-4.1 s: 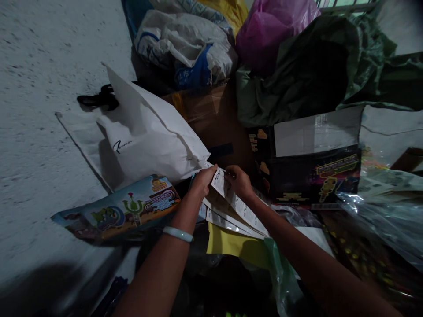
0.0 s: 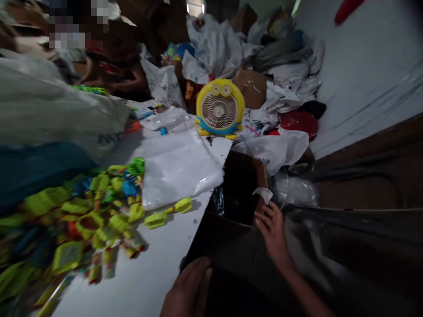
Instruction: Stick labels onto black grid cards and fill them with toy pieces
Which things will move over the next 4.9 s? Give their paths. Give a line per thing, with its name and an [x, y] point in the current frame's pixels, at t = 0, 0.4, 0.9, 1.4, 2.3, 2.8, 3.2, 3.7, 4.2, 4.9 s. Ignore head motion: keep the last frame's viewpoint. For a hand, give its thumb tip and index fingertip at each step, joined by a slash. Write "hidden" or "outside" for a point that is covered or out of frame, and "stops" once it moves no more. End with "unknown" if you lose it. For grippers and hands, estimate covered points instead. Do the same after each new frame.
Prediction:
white printed label: [263, 195] [256, 179] [261, 190] [264, 182] [199, 268] outside outside outside hidden hidden
black grid card: hidden hidden hidden hidden [212, 249] [196, 293] [173, 306] outside outside hidden
left hand: [218, 262]/[221, 254] [237, 210]/[238, 209] [238, 184]/[236, 180] [230, 171]/[228, 173] [181, 271]/[195, 272] outside outside unknown
right hand: [258, 220]/[267, 205] [256, 192]/[261, 183] [254, 197]/[265, 192] [268, 180]/[268, 180] [200, 260]/[207, 250] [175, 286]/[160, 276] outside outside outside unknown

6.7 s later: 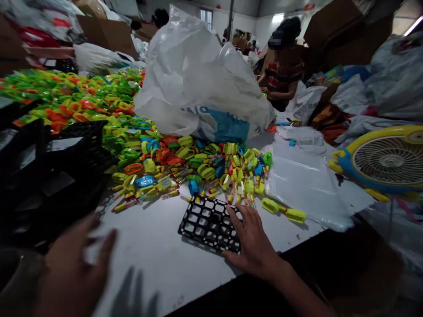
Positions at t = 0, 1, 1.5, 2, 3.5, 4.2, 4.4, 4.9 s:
black grid card: [213, 225] [193, 265] [190, 273] [190, 269] [191, 265] [191, 266] [189, 262] [189, 259]
yellow toy watch piece: hidden [182, 216] [154, 231] [157, 227] [151, 229] [150, 228] [150, 227] [144, 224]
blue toy watch piece: [194, 188] [194, 188] [194, 188] [194, 188] [175, 214] [163, 222] [161, 221] [154, 220]
right hand: [226, 252]/[227, 211] [185, 232]/[189, 227] [158, 246]/[157, 239] [160, 242]/[156, 239] [169, 233]/[170, 225] [174, 230]/[163, 229] [171, 229]/[164, 229] [232, 189]/[232, 187]

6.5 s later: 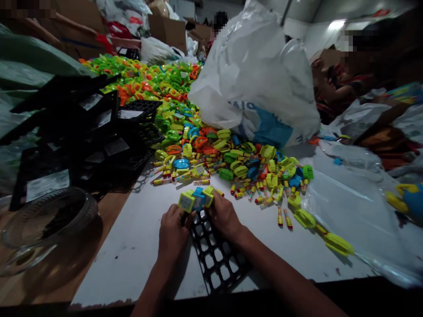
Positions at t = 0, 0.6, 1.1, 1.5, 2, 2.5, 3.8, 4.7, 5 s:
yellow toy watch piece: [268, 152] [266, 152] [266, 150] [229, 189] [226, 191] [217, 192] stops
orange toy watch piece: hidden hidden hidden hidden hidden hidden hidden [269, 178] [217, 215]
right hand: [208, 206]/[203, 201] [263, 158]/[267, 159] [263, 162]/[264, 160] [216, 198]/[218, 195] [216, 201]/[216, 199] [259, 174]/[254, 171] [222, 198]/[220, 191] [256, 189]/[258, 191] [202, 227]/[206, 227]

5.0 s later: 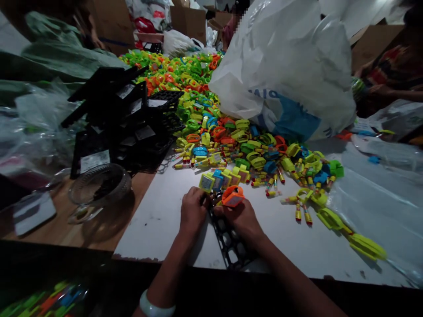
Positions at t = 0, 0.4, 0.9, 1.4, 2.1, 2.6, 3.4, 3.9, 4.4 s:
black grid card: [235, 233] [235, 233] [235, 233] [235, 233] [236, 222] [235, 219] [234, 219] [235, 220] [237, 223]
yellow toy watch piece: [235, 176] [235, 176] [235, 176] [235, 176] [236, 172] [228, 169] [227, 170] [229, 170] [231, 173]
yellow toy watch piece: [244, 173] [244, 173] [244, 173] [244, 173] [246, 169] [238, 167] [237, 167] [239, 168] [241, 170]
orange toy watch piece: [232, 197] [222, 199] [209, 197] [207, 193] [215, 190] [207, 189] [206, 190] [207, 190] [210, 192]
yellow toy watch piece: [367, 247] [367, 247] [367, 247] [367, 247] [367, 247] [326, 223] [315, 201] hidden hidden
yellow toy watch piece: [330, 219] [330, 219] [330, 219] [330, 219] [330, 219] [306, 206] [290, 196] [280, 194] [257, 200]
left hand: [207, 198]/[208, 202] [206, 199]/[208, 201] [202, 201]/[205, 201] [199, 201]/[197, 189] [224, 207]/[199, 182] [221, 208]/[212, 207] [224, 210]/[215, 207] [223, 211]/[215, 207] [219, 212]/[214, 207]
right hand: [218, 206]/[221, 207] [214, 205]/[212, 206] [209, 200]/[211, 200] [209, 200]/[209, 200] [247, 206]/[243, 201] [330, 230]/[332, 214] [291, 224]/[278, 214] [294, 204]/[288, 193] [291, 195]/[290, 187]

